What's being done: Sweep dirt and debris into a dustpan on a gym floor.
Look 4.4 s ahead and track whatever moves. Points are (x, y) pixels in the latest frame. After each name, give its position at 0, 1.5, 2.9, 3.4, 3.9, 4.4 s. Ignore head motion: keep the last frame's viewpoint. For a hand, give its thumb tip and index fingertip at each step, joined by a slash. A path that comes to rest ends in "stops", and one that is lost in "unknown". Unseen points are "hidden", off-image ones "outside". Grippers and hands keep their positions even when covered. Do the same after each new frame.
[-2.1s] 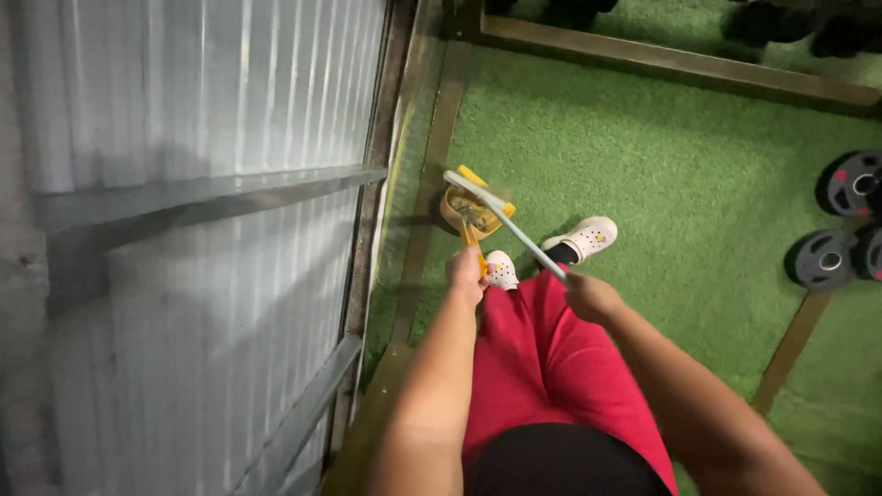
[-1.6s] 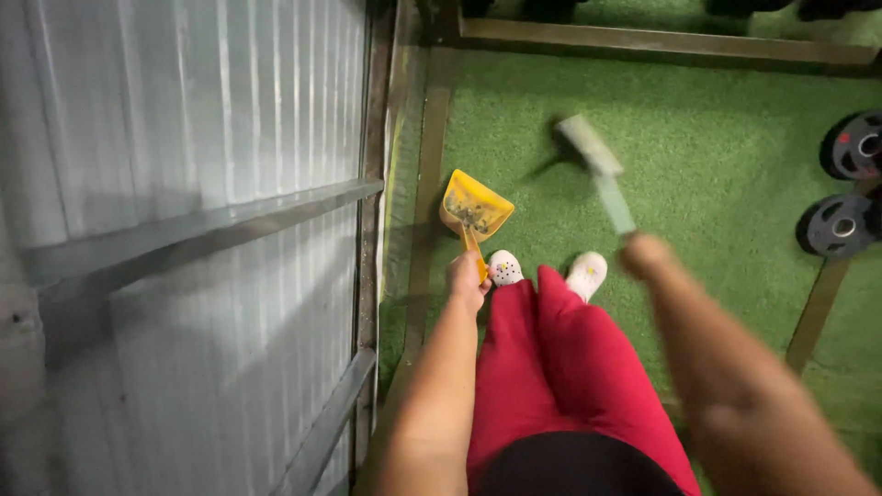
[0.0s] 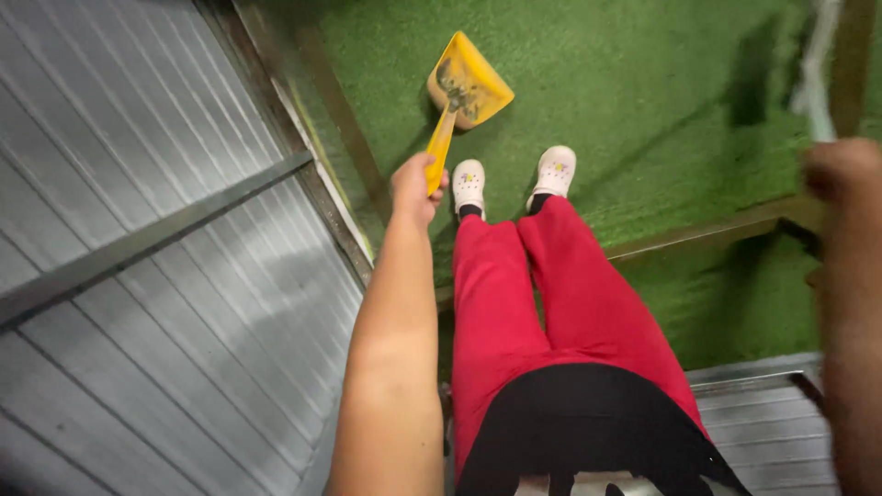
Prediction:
yellow long-handled dustpan: (463, 94) (448, 99) (483, 97) (510, 75) (513, 70) (502, 41)
broom with pale blue handle: (816, 83) (554, 121) (725, 155) (626, 111) (610, 79) outside
left hand: (429, 155)/(435, 159) (421, 136)/(429, 144) (437, 134)/(441, 139) (467, 93)/(468, 102) (448, 88)/(449, 96) (422, 79)/(428, 85)
right hand: (768, 158)/(785, 164) (555, 217)/(566, 215) (646, 233)/(652, 238) (643, 254)/(656, 243) (609, 200)/(617, 193) (791, 95)/(805, 78)

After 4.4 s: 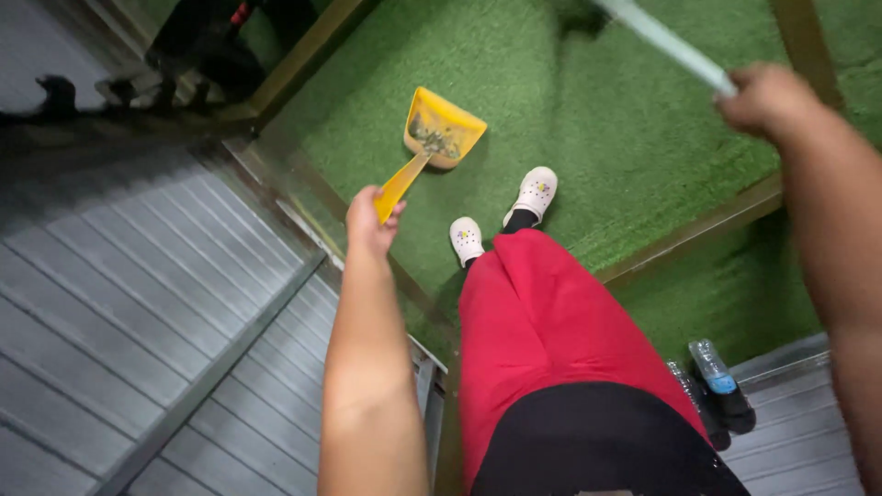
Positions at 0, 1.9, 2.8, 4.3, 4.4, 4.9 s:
yellow long-handled dustpan: (437, 138) (363, 103) (351, 99) outside outside outside
broom with pale blue handle: (648, 28) hidden (430, 58) (685, 35) (687, 43) (680, 27)
left hand: (378, 191)/(386, 191) (298, 146)/(316, 150) (303, 144)/(319, 151) outside outside outside

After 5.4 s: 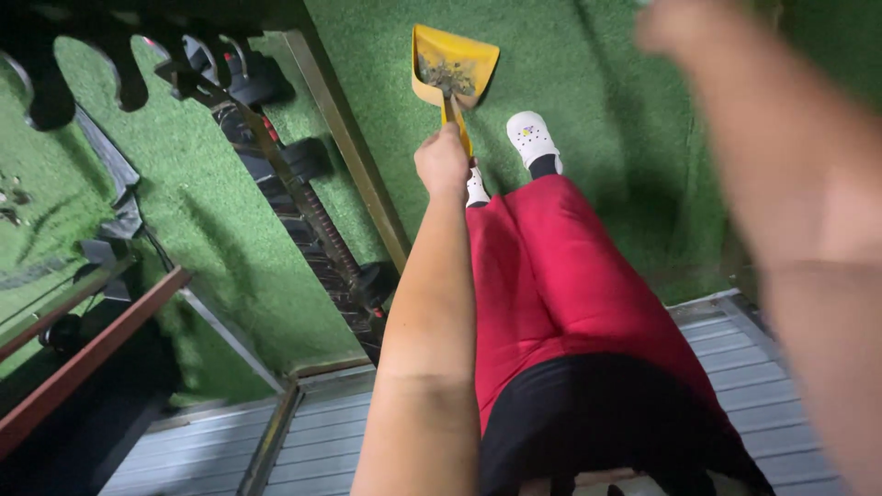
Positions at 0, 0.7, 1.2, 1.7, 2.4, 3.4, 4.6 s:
yellow long-handled dustpan: (451, 74) (456, 73) (455, 63) (449, 76) (435, 118) (424, 144) outside
broom with pale blue handle: (533, 22) outside outside (505, 7) outside (456, 137) outside
left hand: (449, 124)/(461, 134) (443, 128)/(455, 135) (439, 136)/(448, 141) (410, 201)/(419, 184) (387, 250)/(402, 235) (398, 229)/(409, 219) outside
right hand: (644, 47)/(649, 22) (565, 66)/(566, 57) (582, 46)/(580, 31) (600, 56)/(589, 47) (605, 38)/(592, 17) (515, 200)/(512, 190) (792, 57)/(794, 41)

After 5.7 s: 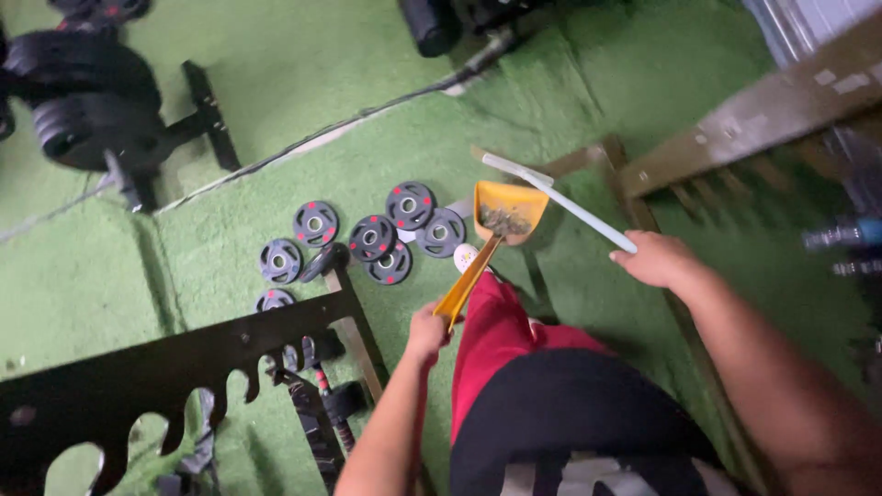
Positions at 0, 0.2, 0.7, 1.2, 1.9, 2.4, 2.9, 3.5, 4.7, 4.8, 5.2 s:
yellow long-handled dustpan: (504, 220) (469, 176) (338, 140) (256, 129) (197, 132) (192, 139) (173, 129) (169, 134) (157, 205) (154, 218) (129, 236)
broom with pale blue handle: (558, 197) (520, 157) (383, 103) (277, 83) (209, 66) outside (239, 88) outside (96, 173) (93, 188) (96, 209)
left hand: (446, 312)/(458, 302) (423, 272)/(433, 255) (352, 245)/(355, 223) (313, 208)/(306, 195) (250, 168)/(245, 163) (220, 181)/(219, 178) (196, 149)/(197, 152) (192, 146)/(198, 148) (202, 199)/(198, 203) (194, 205)/(191, 210) (140, 207)/(149, 208)
right hand: (615, 256)/(627, 243) (580, 211)/(593, 195) (456, 123)/(465, 101) (342, 62)/(344, 48) (265, 19)/(271, 25) outside (281, 88)/(284, 82) outside (111, 101)/(111, 103) (102, 120)/(101, 123) (93, 162)/(98, 161)

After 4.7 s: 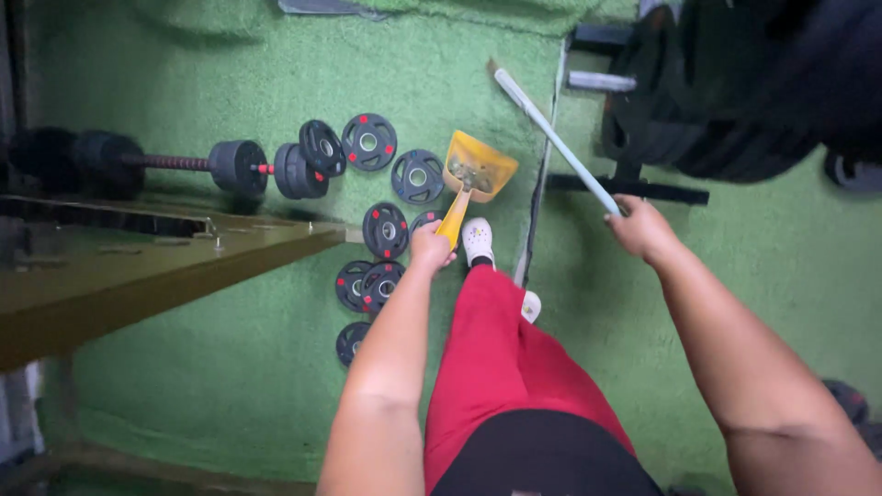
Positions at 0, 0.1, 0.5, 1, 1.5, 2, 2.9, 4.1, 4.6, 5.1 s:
yellow long-handled dustpan: (475, 172) (465, 155) (454, 120) (448, 115) (434, 110) (373, 27) outside outside outside (359, 12)
broom with pale blue handle: (547, 130) (536, 108) (524, 76) (525, 65) (481, 105) (530, 51) (511, 16) outside (447, 2) (410, 11)
left hand: (443, 239)/(449, 223) (446, 221)/(450, 205) (471, 166)/(471, 166) (477, 160)/(475, 160) (407, 155)/(412, 145) (360, 87)/(365, 79) (349, 29)/(353, 32) (344, 32)/(346, 34) (345, 36)/(346, 38) (342, 57)/(347, 55)
right hand: (605, 221)/(615, 204) (596, 188)/(606, 170) (570, 126)/(575, 122) (587, 118)/(592, 116) (571, 165)/(579, 146) (557, 116)/(556, 123) (510, 80)/(513, 86) (512, 44)/(518, 36) (511, 42)/(514, 41) (470, 45)/(475, 39)

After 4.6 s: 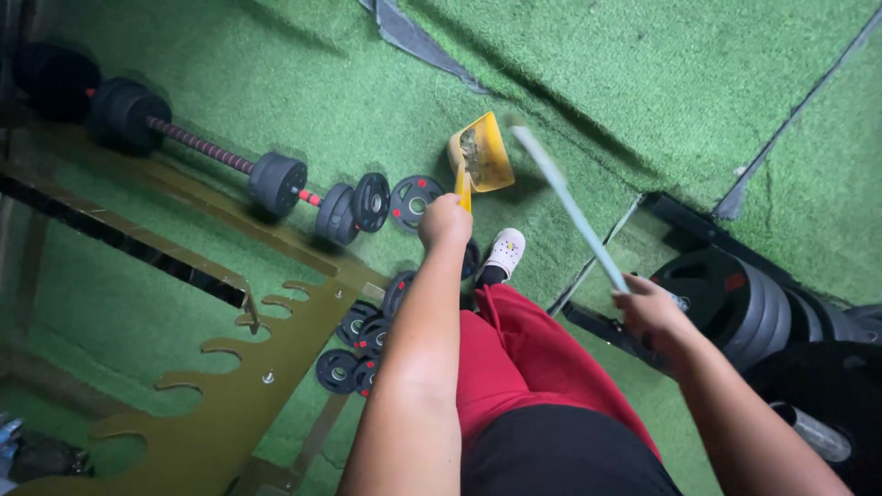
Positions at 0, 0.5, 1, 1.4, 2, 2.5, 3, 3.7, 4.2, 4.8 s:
yellow long-handled dustpan: (478, 157) (479, 168) (440, 131) (370, 108) (353, 93) (339, 91) (337, 93) (317, 108) (288, 117) (268, 115)
broom with pale blue handle: (568, 200) (529, 192) (570, 153) (614, 215) (434, 123) (450, 123) (448, 84) (363, 70) outside (328, 81)
left hand: (459, 208)/(459, 201) (446, 208)/(449, 200) (375, 205)/(381, 184) (349, 148)/(351, 150) (350, 137)/(357, 143) (347, 137)/(354, 144) (344, 132)/(352, 140) (310, 195)/(308, 182) (306, 155)/(313, 153) (285, 129)/(301, 135)
right hand: (612, 292)/(612, 273) (574, 272)/(577, 249) (631, 272)/(628, 255) (661, 269)/(660, 277) (477, 181)/(482, 194) (474, 180)/(477, 184) (490, 154)/(493, 148) (471, 120)/(471, 105) outside (417, 27)/(403, 21)

